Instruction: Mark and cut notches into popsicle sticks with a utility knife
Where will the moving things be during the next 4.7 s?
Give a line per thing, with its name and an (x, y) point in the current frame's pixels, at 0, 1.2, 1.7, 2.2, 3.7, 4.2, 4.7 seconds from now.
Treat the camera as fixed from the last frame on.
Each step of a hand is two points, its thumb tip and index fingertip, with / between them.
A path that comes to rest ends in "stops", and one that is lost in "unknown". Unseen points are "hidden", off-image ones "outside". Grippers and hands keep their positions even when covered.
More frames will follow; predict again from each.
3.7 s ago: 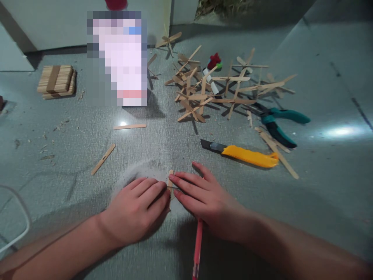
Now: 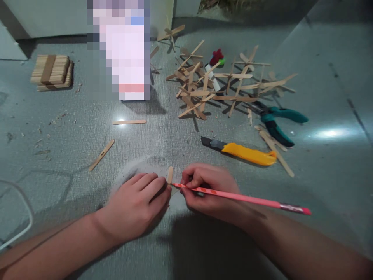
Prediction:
pink pencil: (239, 198) (238, 198) (238, 197) (241, 194) (245, 209) (243, 209) (241, 210)
right hand: (184, 184)/(197, 193) (184, 183)/(197, 193) (184, 183)/(199, 194) (183, 180)/(195, 189) (184, 189)/(189, 198) (185, 191)/(194, 199) (185, 190)/(194, 200)

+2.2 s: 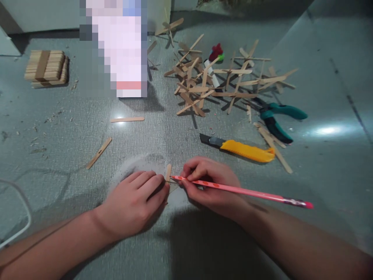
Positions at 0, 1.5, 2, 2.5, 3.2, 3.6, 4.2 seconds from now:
pink pencil: (239, 191) (242, 206) (241, 206) (239, 206) (237, 204) (238, 199) (236, 204)
right hand: (181, 178)/(193, 186) (182, 186)/(186, 195) (183, 188)/(191, 197) stops

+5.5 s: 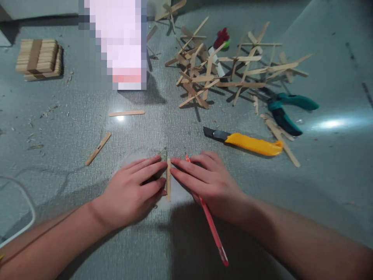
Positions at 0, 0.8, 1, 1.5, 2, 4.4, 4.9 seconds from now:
pink pencil: (206, 211) (244, 202) (252, 201) (241, 200) (241, 196) hidden hidden
clear plastic triangle ruler: (160, 173) (162, 173) (161, 173) (162, 173) (162, 172) (151, 172) (149, 166)
left hand: (164, 188)/(165, 184) (165, 190)/(167, 184) (166, 189)/(167, 184) (165, 190)/(167, 185) (165, 189)/(167, 184) (153, 172)/(154, 173) (159, 174)/(159, 160)

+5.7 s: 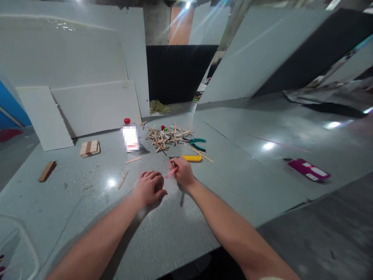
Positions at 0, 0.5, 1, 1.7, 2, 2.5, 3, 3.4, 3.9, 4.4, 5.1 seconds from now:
pink pencil: (171, 173) (178, 197) (179, 192) (170, 189) (170, 187) (172, 187) (173, 188) (178, 192) (179, 190) stops
wooden popsicle stick: (165, 186) (165, 186) (168, 188) (164, 181) (163, 178) (163, 178) (163, 179) stops
clear plastic triangle ruler: (155, 185) (154, 186) (159, 190) (156, 188) (157, 189) (153, 190) (162, 190) (160, 186) (162, 185) stops
left hand: (165, 188)/(163, 179) (149, 185)/(158, 180) (161, 194)/(160, 184) (164, 195)/(153, 186) (162, 190)/(153, 189) (151, 198)/(154, 191) (160, 192)/(161, 188) (158, 189)/(160, 189) (165, 187)/(164, 184) stops
right hand: (164, 167)/(165, 160) (170, 186)/(167, 188) (172, 187)/(165, 183) (167, 190)/(169, 183) (168, 178)/(168, 180) (166, 177)/(164, 179) (166, 177)/(167, 181) (166, 182)/(168, 185) (168, 180)/(169, 184) stops

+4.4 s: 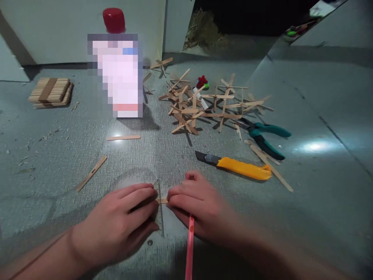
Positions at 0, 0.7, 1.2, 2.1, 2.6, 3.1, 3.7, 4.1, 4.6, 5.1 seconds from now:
pink pencil: (191, 241) (191, 239) (191, 239) (244, 224) (216, 232) (214, 231) (213, 229) (209, 227) stops
right hand: (172, 201)/(171, 211) (172, 201)/(171, 212) (172, 200)/(171, 212) (192, 195)/(180, 218) (176, 206)/(182, 218) (177, 204)/(188, 219) (176, 203)/(186, 217) (176, 204)/(186, 216) (174, 202)/(185, 215) (174, 201)/(186, 215)

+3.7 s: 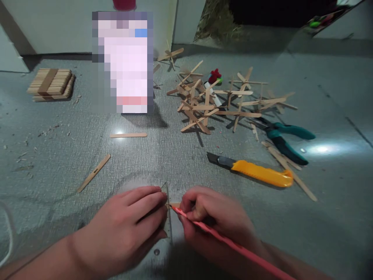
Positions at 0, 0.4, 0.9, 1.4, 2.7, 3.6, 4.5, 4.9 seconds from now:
pink pencil: (233, 245) (228, 242) (225, 239) (226, 240) (220, 237) (219, 235) (225, 238) (227, 239)
left hand: (166, 225)/(170, 213) (166, 225)/(171, 212) (165, 223)/(171, 211) (165, 223)/(170, 211) (160, 215)/(169, 204) stops
right hand: (186, 211)/(200, 229) (186, 211)/(200, 228) (184, 208)/(198, 225) (184, 208)/(199, 226) (186, 210)/(199, 225) (187, 206)/(198, 221) (185, 206)/(195, 226) (185, 206)/(199, 226)

